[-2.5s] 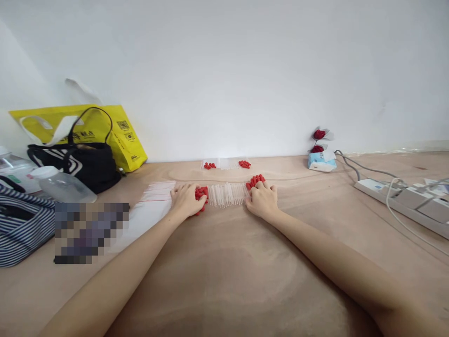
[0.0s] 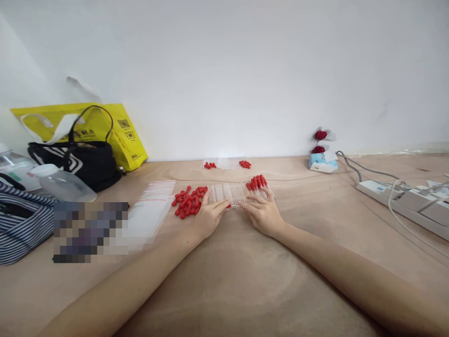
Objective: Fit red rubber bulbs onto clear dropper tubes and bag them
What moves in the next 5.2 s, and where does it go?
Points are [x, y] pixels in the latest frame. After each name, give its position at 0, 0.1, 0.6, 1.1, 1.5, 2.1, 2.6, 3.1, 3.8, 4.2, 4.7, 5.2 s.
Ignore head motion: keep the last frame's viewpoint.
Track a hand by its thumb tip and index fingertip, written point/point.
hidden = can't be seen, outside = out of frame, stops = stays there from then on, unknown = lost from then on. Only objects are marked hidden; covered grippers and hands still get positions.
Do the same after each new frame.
red rubber bulb: [229, 206] [229, 207] [229, 208] [230, 213] [231, 212] [229, 212] [227, 212] [227, 202] [249, 185] stops
clear dropper tube: [239, 207] [239, 208] [239, 210] [238, 212] [239, 212] [240, 211] [239, 211] [239, 207] hidden hidden hidden [253, 196]
left hand: [227, 208]/[233, 204] [228, 209]/[233, 204] [230, 209]/[232, 211] [232, 212]/[234, 215] [232, 212]/[234, 215] [228, 213]/[231, 212] [229, 211]/[229, 216] [225, 206]/[227, 200] [225, 210]/[223, 201] [199, 192]/[199, 191] [206, 194]/[191, 199] [198, 196]/[194, 204]
right hand: [247, 209]/[238, 206] [247, 209]/[237, 206] [243, 213]/[236, 211] [244, 214]/[235, 214] [241, 212]/[232, 213] [246, 211]/[245, 212] [246, 210]/[245, 213] [245, 210]/[248, 212] [252, 191]/[252, 194] [248, 190]/[250, 194] [247, 189]/[249, 189] [251, 211]/[255, 212]

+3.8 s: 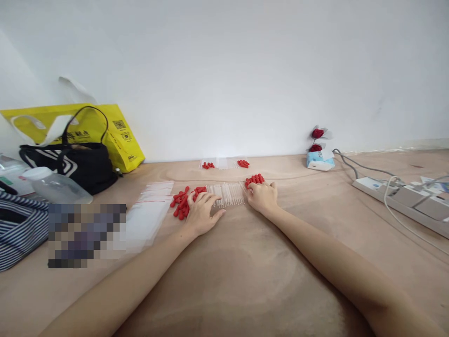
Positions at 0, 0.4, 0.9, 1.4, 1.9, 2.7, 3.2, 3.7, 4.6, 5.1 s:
red rubber bulb: hidden hidden hidden hidden [229, 217] [226, 209] [226, 209] [230, 214] [228, 215] [245, 183]
left hand: [224, 210]/[222, 201] [198, 192]/[197, 192] [204, 194]/[190, 200] [197, 196]/[192, 205] [231, 219]/[229, 219] [227, 210]/[228, 211] [228, 210]/[229, 211] [230, 215]/[233, 217] [227, 214]/[229, 218] [217, 204]/[214, 193]
right hand: [250, 191]/[251, 193] [247, 190]/[248, 193] [245, 189]/[247, 188] [250, 210]/[254, 211] [243, 214]/[247, 213] [245, 209]/[241, 208] [242, 216]/[238, 216] [242, 214]/[239, 217] [243, 216]/[241, 216] [249, 192]/[247, 190]

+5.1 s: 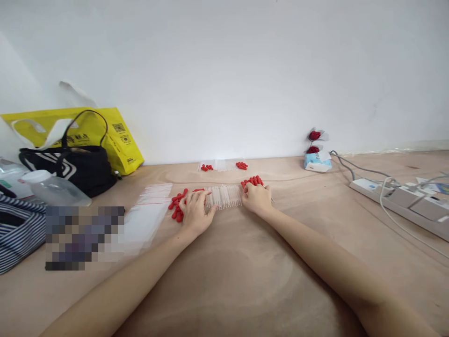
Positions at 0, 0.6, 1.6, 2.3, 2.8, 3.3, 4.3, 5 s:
red rubber bulb: hidden hidden [192, 197] [230, 219] [225, 208] [224, 210] [228, 216] [225, 216]
left hand: [215, 206]/[212, 195] [194, 193]/[192, 195] [197, 198]/[197, 200] [225, 220]/[228, 214] [223, 210]/[226, 210] [226, 210]/[228, 211] [230, 215]/[231, 219] [228, 217]/[230, 218]
right hand: [247, 194]/[246, 192] [240, 194]/[243, 196] [245, 211]/[246, 212] [243, 214]/[242, 215] [249, 208]/[245, 206] [245, 215]/[241, 215] stops

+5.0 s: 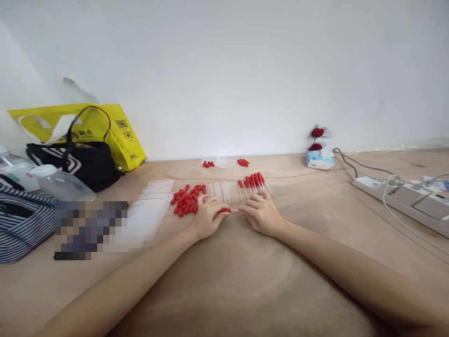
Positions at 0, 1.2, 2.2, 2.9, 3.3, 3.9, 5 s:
red rubber bulb: [226, 211] [240, 182] stops
clear dropper tube: [238, 211] hidden [245, 194] stops
red rubber bulb: hidden [198, 198] [226, 213] [229, 210] [229, 207] [226, 207] [229, 214]
left hand: [229, 212]/[230, 213] [208, 202]/[200, 203] [227, 215]/[229, 210] [228, 211]/[231, 210] [228, 208]/[232, 208] [228, 207]/[229, 209] [231, 212]/[233, 215]
right hand: [243, 211]/[240, 212] [241, 190]/[243, 192] [249, 204]/[252, 206] [246, 210]/[246, 212] [248, 208]/[247, 210] [244, 214]/[239, 212] [242, 213]/[237, 213]

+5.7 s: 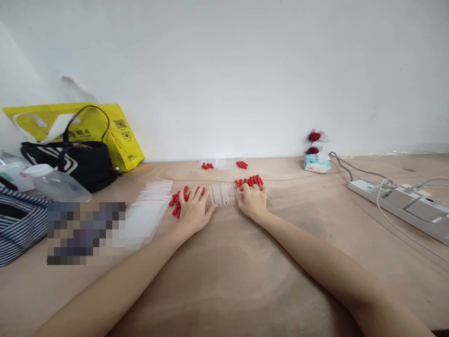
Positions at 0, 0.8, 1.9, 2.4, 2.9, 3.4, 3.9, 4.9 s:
red rubber bulb: hidden [189, 195] [229, 211] [232, 217] [227, 208] [227, 212] [228, 218] [231, 216]
clear dropper tube: hidden hidden [243, 211] [241, 215] [240, 207] [238, 214] [237, 218] [239, 217]
left hand: [215, 205]/[211, 191] [196, 196]/[193, 198] [225, 212]/[227, 211] [232, 219]/[233, 218] [226, 212]/[230, 207] [227, 212]/[230, 213] [228, 217]/[231, 220] [230, 218]/[233, 219]
right hand: [242, 195]/[242, 192] [237, 193]/[238, 194] [251, 211]/[255, 212] [244, 216]/[248, 215] [247, 208]/[244, 207] [243, 217]/[240, 216] [244, 220]/[241, 221] [240, 218]/[237, 218]

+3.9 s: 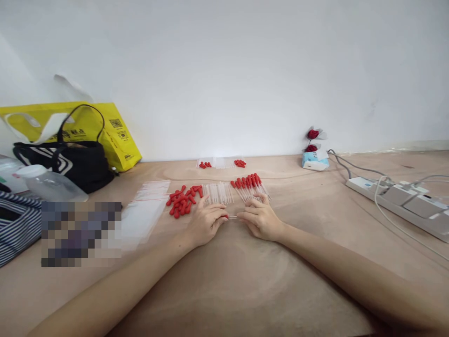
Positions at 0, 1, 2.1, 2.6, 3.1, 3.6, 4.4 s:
red rubber bulb: [225, 217] [228, 216] [234, 184] stops
clear dropper tube: [234, 217] [236, 217] hidden hidden hidden [237, 194] [237, 194]
red rubber bulb: hidden hidden hidden hidden [188, 198] [207, 197] [225, 215]
left hand: [226, 217]/[229, 220] [228, 218]/[230, 219] [197, 198]/[192, 195] [197, 202]/[192, 199] [196, 200]/[190, 199] [205, 197]/[200, 199] [225, 217]/[228, 217]
right hand: [241, 219]/[238, 221] [237, 217]/[234, 218] [237, 189]/[241, 191] [232, 192]/[235, 193] [230, 191]/[233, 193] [247, 212]/[250, 212] [244, 214]/[245, 215]

